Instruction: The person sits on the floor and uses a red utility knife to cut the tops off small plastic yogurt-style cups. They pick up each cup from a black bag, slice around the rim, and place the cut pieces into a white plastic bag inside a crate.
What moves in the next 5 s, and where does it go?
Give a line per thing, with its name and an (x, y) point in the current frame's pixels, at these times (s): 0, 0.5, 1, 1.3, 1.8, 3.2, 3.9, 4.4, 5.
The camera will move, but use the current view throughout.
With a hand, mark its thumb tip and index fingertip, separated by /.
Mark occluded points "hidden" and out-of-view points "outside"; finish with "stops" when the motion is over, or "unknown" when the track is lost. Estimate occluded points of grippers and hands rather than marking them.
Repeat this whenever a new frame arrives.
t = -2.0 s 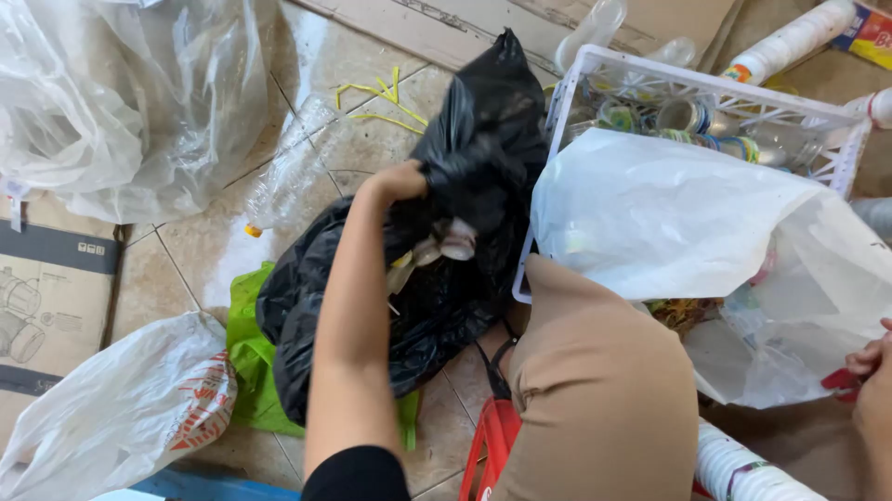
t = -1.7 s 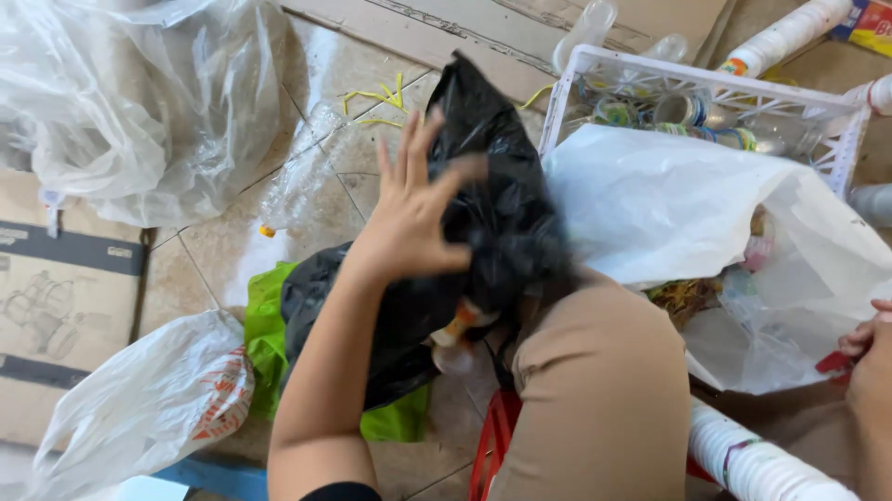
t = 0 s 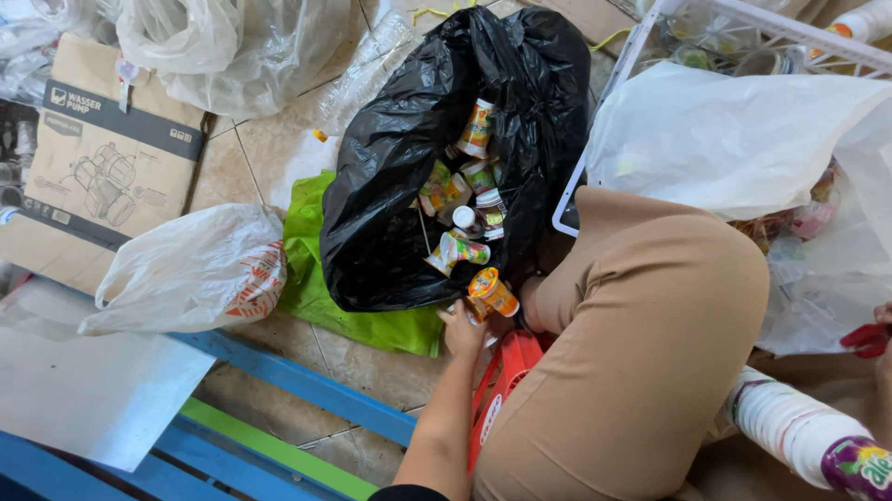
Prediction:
red utility knife: hidden hidden (854, 324) (878, 298) (865, 255) (891, 270) (885, 246) (877, 250) (854, 248)
nested orange plastic cups: (492, 292) (441, 243) (467, 258) (429, 232) (704, 201) (799, 169) (790, 177) (800, 174) (786, 178)
single orange plastic cup: (474, 309) (492, 254) stops
left hand: (486, 321)/(462, 301) (454, 274)/(403, 244) (442, 244)/(461, 233) (424, 232)/(399, 226) (689, 205)/(644, 169) (797, 132)/(743, 122) (807, 133)/(751, 136) (808, 130)/(741, 135) (777, 142)/(723, 150)

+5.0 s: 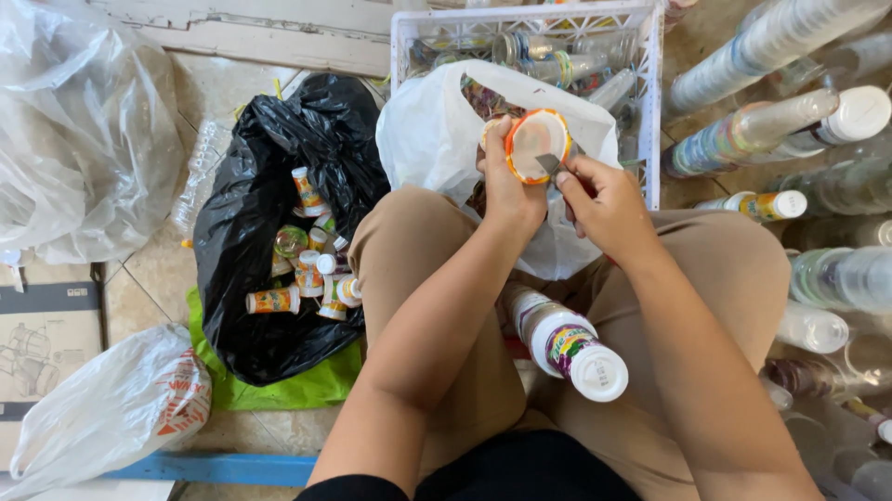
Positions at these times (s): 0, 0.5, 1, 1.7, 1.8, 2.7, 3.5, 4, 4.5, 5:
red utility knife: (574, 185) (598, 177) (602, 172) (583, 178) (582, 178) (593, 174) (593, 174) (643, 151) (590, 173) (577, 177)
nested orange plastic cups: (535, 146) (538, 144) (538, 140) (536, 143) (532, 140) (523, 136) (525, 139) (532, 152) (520, 147) (513, 133)
left hand: (505, 124)/(489, 141) (511, 113)/(508, 105) (516, 109)/(501, 113) (506, 122)/(492, 123) (499, 119)/(486, 121) (518, 131)/(487, 126) (531, 135)/(494, 130) (497, 127)/(483, 129) (490, 114)/(486, 111) (489, 116)/(466, 116)
right hand: (565, 181)/(557, 195) (585, 166)/(583, 166) (590, 164)/(584, 158) (566, 173)/(564, 165) (566, 174)/(561, 165) (569, 169)/(577, 189) (572, 171)/(575, 184) (623, 142)/(632, 145) (564, 185)/(576, 184) (560, 172)/(559, 165)

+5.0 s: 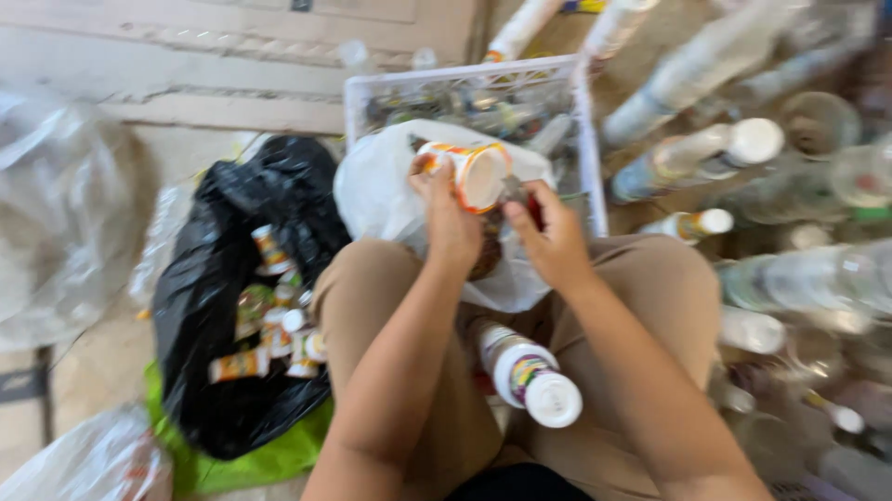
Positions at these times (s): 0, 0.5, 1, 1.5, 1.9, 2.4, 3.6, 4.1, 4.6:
red utility knife: (528, 207) (772, 151) outside (609, 133) (568, 177) (563, 228) (569, 235) (574, 231) (567, 234)
nested orange plastic cups: (467, 173) (685, 134) (789, 149) (515, 157) (498, 195) (488, 142) (484, 131) stops
left hand: (443, 160)/(422, 161) (684, 74)/(665, 64) (796, 77)/(772, 66) (476, 115)/(488, 100) (474, 188)/(471, 157) (473, 166)/(464, 115) (500, 171)/(481, 115) (497, 157)/(478, 100) (503, 153)/(449, 115)
right hand: (512, 204)/(511, 198) (723, 139)/(748, 132) (853, 176)/(880, 166) (560, 147)/(573, 145) (527, 191)/(547, 188) (553, 173)/(539, 186) (548, 181)/(537, 205) (557, 172)/(542, 187) (550, 179)/(536, 194)

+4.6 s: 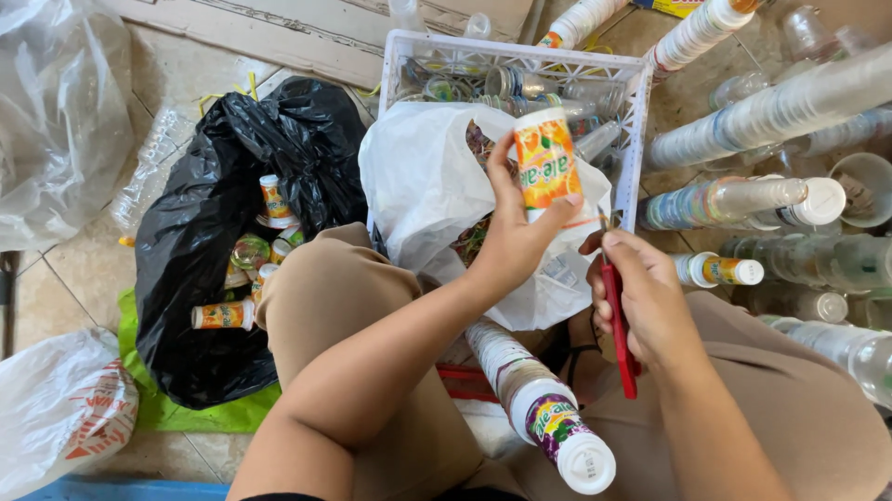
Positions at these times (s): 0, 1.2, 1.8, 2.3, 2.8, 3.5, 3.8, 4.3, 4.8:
red utility knife: (616, 306) (614, 300) (606, 296) (601, 297) (601, 294) (600, 297) (606, 290) (600, 291) (619, 284)
nested orange plastic cups: (551, 167) (547, 172) (539, 164) (537, 164) (544, 164) (539, 158) (532, 157) (514, 152) (537, 179)
left hand: (569, 200)/(511, 133) (541, 217)/(505, 120) (535, 200)/(500, 122) (542, 199)/(495, 125) (553, 201)/(503, 140) (567, 186)/(489, 116) (555, 175)/(494, 122) (524, 158)/(478, 135) (522, 168)/(541, 164)
right hand: (611, 238)/(590, 250) (602, 250)/(582, 260) (592, 236)/(570, 252) (590, 233)/(571, 253) (588, 226)/(571, 246) (589, 233)/(573, 252) (604, 218)/(584, 234) (601, 222)/(579, 236) (618, 215)/(596, 229)

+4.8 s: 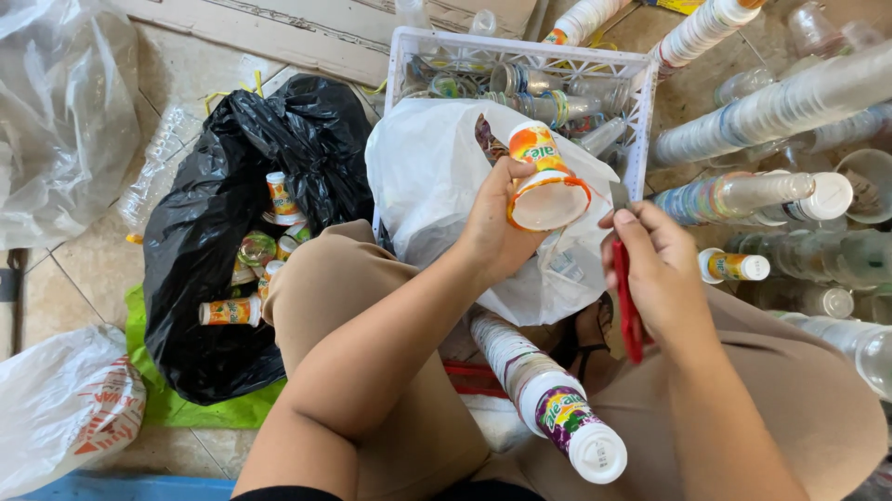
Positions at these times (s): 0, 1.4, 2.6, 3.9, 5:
red utility knife: (626, 283) (625, 263) (629, 235) (582, 243) (566, 242)
nested orange plastic cups: (544, 177) (549, 181) (532, 186) (524, 185) (520, 190)
left hand: (529, 165)/(547, 162) (538, 160)/(566, 166) (542, 157)/(522, 152) (508, 150)/(493, 163) (487, 157)/(512, 154)
right hand: (625, 214)/(603, 227) (586, 228)/(594, 216) (602, 215)/(611, 213) (556, 231)/(566, 242) (542, 225)/(544, 260)

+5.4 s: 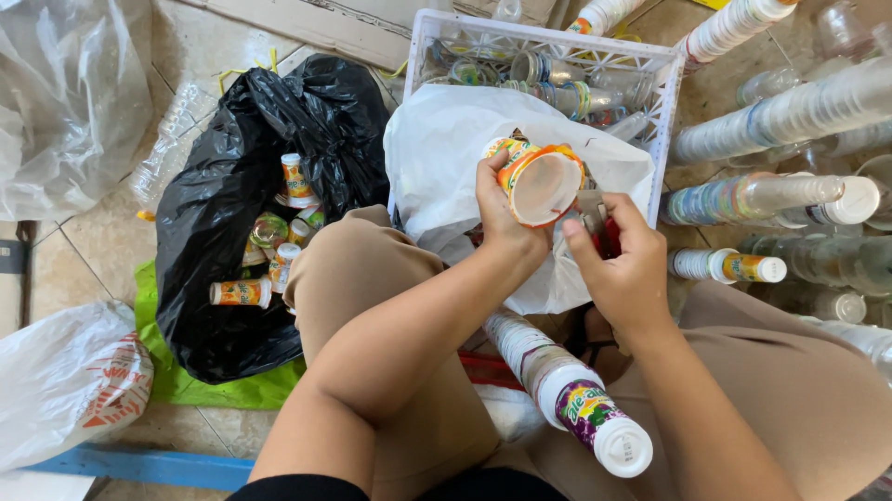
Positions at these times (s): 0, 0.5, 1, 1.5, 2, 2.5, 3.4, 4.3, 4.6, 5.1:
red utility knife: (606, 234) (603, 241) (649, 241) (637, 246) (656, 219) (629, 225) (619, 238) (619, 238) (624, 242) (638, 245)
nested orange plastic cups: (535, 181) (549, 190) (537, 166) (557, 136) (543, 129) (544, 131) (522, 150) (522, 160) (521, 158) (522, 168)
left hand: (501, 152)/(527, 151) (515, 162)/(538, 163) (503, 119)/(526, 130) (536, 119)/(563, 94) (527, 122)/(525, 106) (543, 130)/(508, 99) (543, 136)/(508, 105) (534, 135)/(493, 97) (520, 137)/(490, 103) (507, 150)/(491, 94)
right hand: (567, 222)/(577, 212) (562, 228)/(566, 228) (608, 218)/(614, 220) (655, 200)/(633, 186) (664, 199)/(661, 156) (595, 227)/(601, 199) (588, 237)/(595, 209) (587, 220)/(590, 204) (591, 224)/(596, 209) (605, 226)/(606, 208)

